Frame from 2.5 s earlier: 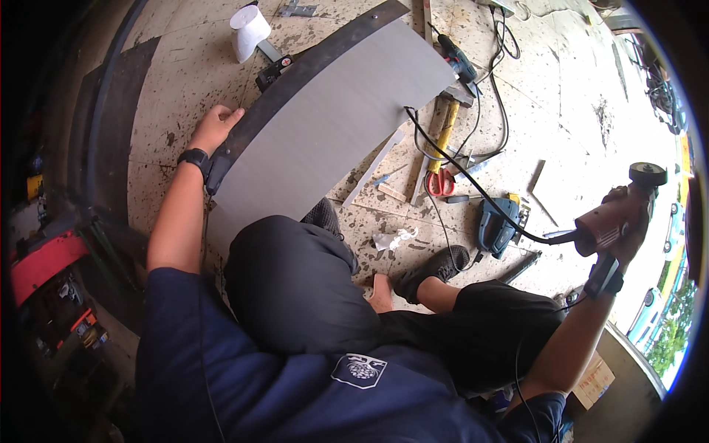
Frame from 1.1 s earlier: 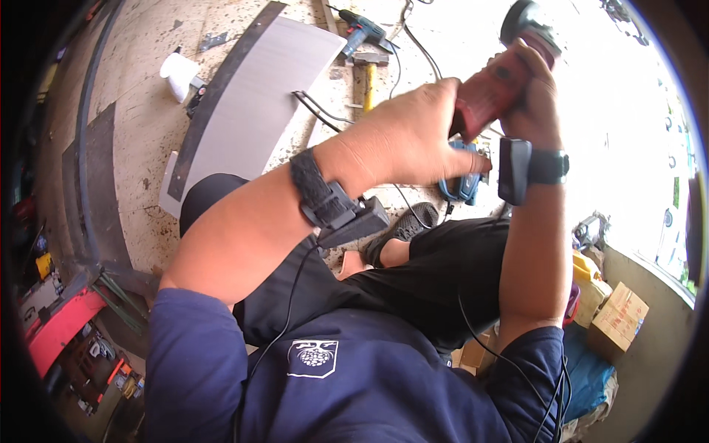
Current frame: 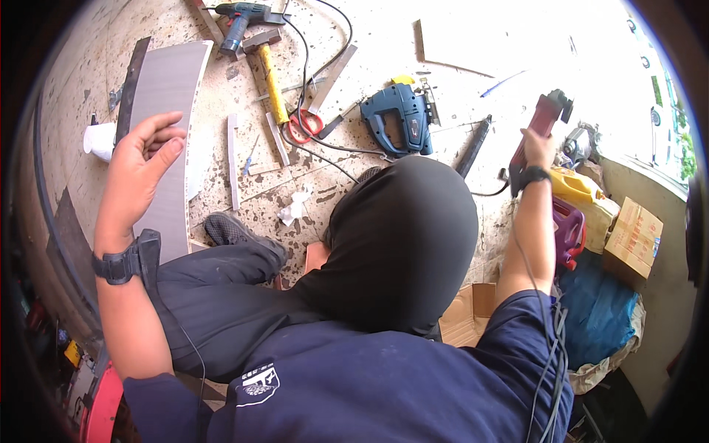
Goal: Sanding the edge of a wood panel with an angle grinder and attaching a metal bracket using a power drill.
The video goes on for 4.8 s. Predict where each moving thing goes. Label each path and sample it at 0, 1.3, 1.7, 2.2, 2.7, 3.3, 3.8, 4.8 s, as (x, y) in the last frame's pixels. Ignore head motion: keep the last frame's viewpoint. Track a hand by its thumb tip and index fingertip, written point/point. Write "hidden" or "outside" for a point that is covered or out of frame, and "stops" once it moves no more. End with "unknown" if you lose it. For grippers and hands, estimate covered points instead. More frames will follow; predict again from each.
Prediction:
grey wood panel with dark metal strip: (168, 122) (175, 154) (130, 165) (158, 137) (158, 155) (170, 145) (170, 143) (146, 160)
left hand: (179, 140)/(179, 117) (132, 178)/(133, 188) (86, 181)/(75, 196) (95, 202)/(68, 209) (111, 195)/(91, 197) (125, 166)/(71, 166) (137, 161)/(81, 139) (212, 188)/(147, 127)
right hand: (523, 127)/(541, 132) (510, 117)/(501, 113) outside (211, 80)/(197, 25) (217, 107)/(225, 89) (251, 114)/(253, 82) (254, 122)/(255, 93) (248, 142)/(248, 116)

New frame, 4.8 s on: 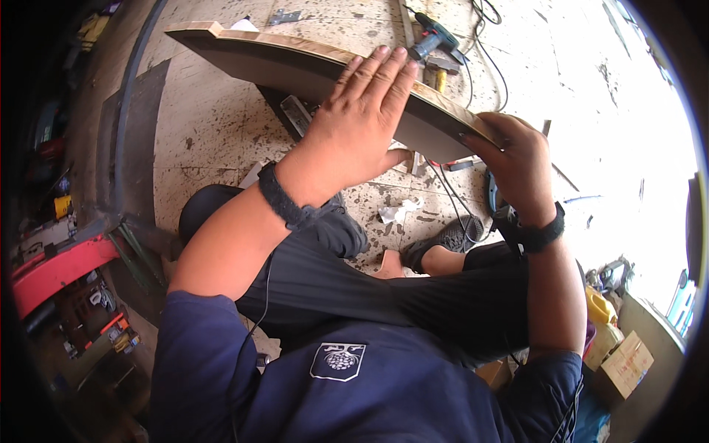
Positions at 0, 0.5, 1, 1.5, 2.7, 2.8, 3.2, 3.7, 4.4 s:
grey wood panel with dark metal strip: (321, 83) (382, 103) (385, 106) (388, 104) (359, 96) (359, 96) (362, 94) stops
left hand: (404, 147)/(415, 64) (368, 102)/(369, 45) (380, 100)/(361, 69) (379, 101)/(352, 68) (333, 83)/(317, 64) (333, 82)/(317, 64) (335, 82)/(318, 62) (335, 81)/(323, 56) (342, 78)/(324, 54)
right hand: (473, 139)/(479, 123) (463, 142)/(473, 120) (483, 157)/(488, 135) (480, 161)/(485, 135) (483, 159)/(480, 138) (481, 157)/(481, 136) (483, 158)/(480, 137) (484, 154)/(481, 140) (484, 145)/(481, 139)

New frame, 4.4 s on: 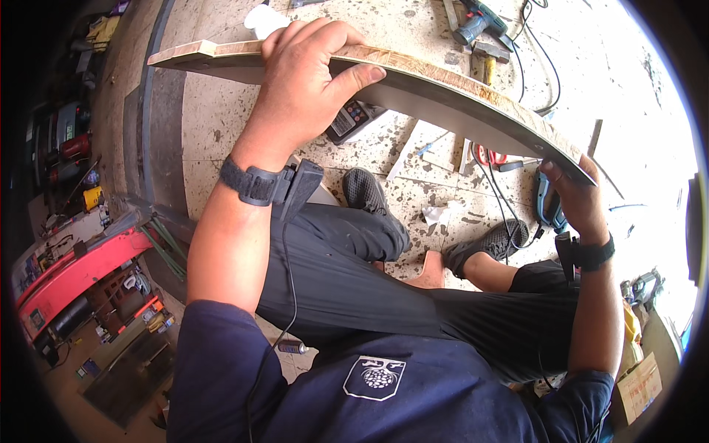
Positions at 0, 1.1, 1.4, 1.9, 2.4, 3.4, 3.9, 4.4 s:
grey wood panel with dark metal strip: (410, 91) (617, 46) (567, 54) (553, 39) (555, 45) (569, 43) (579, 58) (576, 11)
left hand: (383, 77)/(358, 46) outside outside (426, 4)/outside (431, 1)/outside (492, 44)/outside (577, 176)/(571, 53) (533, 157)/(538, 20)
right hand: (544, 161)/(541, 151) (666, 118)/(649, 103) (644, 89)/(623, 84) (615, 74)/(597, 76) (619, 79)/(599, 84) (621, 80)/(591, 76) (603, 78)/(552, 63) (584, 50)/(583, 30)

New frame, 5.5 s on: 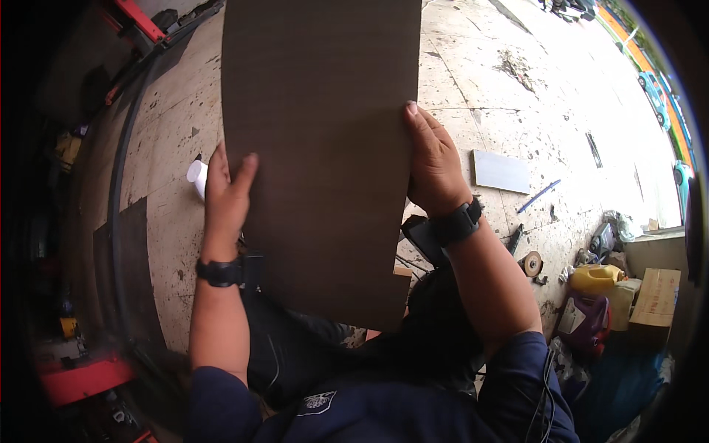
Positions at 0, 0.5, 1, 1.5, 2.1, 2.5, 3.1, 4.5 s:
grey wood panel with dark metal strip: (319, 144) (309, 145) (299, 151) (290, 176) (298, 200) (299, 197) (289, 163) (278, 146)
left hand: (254, 154)/(244, 130) (226, 169)/(235, 167) (221, 170)/(231, 168) (213, 167)/(228, 169) (206, 173)/(224, 173) (210, 174)/(225, 174) (213, 172)/(224, 168) (221, 166)/(211, 161)
right hand: (410, 103)/(378, 105) (406, 106)/(370, 114) (398, 110)/(362, 114) (369, 155)/(360, 140) (378, 166)/(359, 144) (376, 165)/(360, 144) (381, 175)/(362, 145) (349, 201)/(342, 169)

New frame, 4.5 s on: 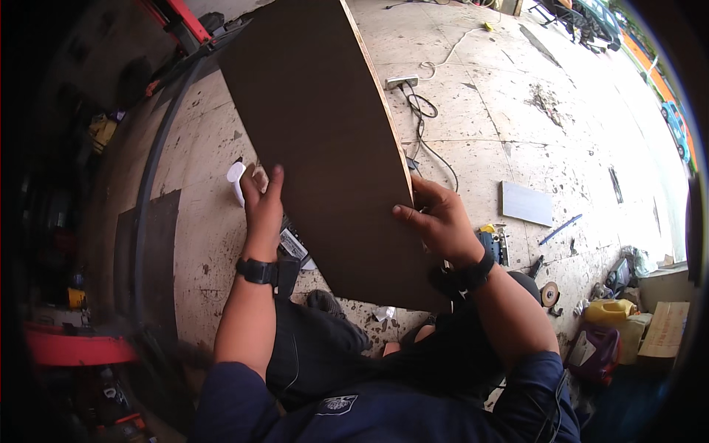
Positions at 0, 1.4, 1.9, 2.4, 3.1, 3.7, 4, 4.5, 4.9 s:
grey wood panel with dark metal strip: (332, 155) (272, 232) (269, 261) (274, 356) (272, 369) (260, 374) (245, 382) (229, 391) (262, 385)
left hand: (275, 165)/(262, 161) (178, 169)/(177, 162) (159, 215)/(168, 244) (166, 375)/(160, 348) (202, 408)/(185, 360) (211, 407)/(194, 357) (219, 410)/(199, 356) (222, 413)/(195, 356) (246, 435)/(206, 370)
right hand: (394, 212)/(389, 183) (377, 255)/(369, 232) (375, 228)/(379, 219) (351, 253)/(359, 253) (345, 262)/(346, 254) (249, 382)/(215, 332) (237, 394)/(193, 347) (223, 413)/(170, 363) (302, 357)/(288, 316)

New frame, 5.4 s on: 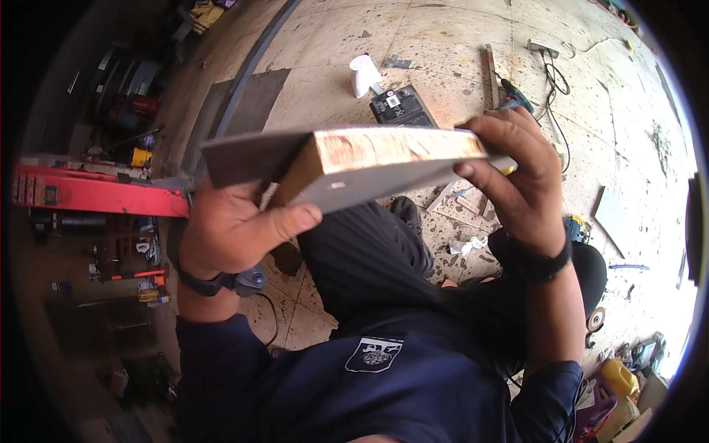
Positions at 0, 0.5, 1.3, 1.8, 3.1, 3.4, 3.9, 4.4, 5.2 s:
grey wood panel with dark metal strip: (382, 172) (309, 74) (350, 92) (374, 61) (408, 14) (399, 33) (410, 93) (427, 109) (423, 113)
right hand: (455, 171)/(467, 131) (399, 39)/(397, 24) (472, 94)/(473, 66) (447, 105)/(453, 85) (385, 124)/outside (389, 150)/(474, 34) (421, 181)/(463, 121) (447, 154)/(454, 130) (442, 159)/(454, 137)

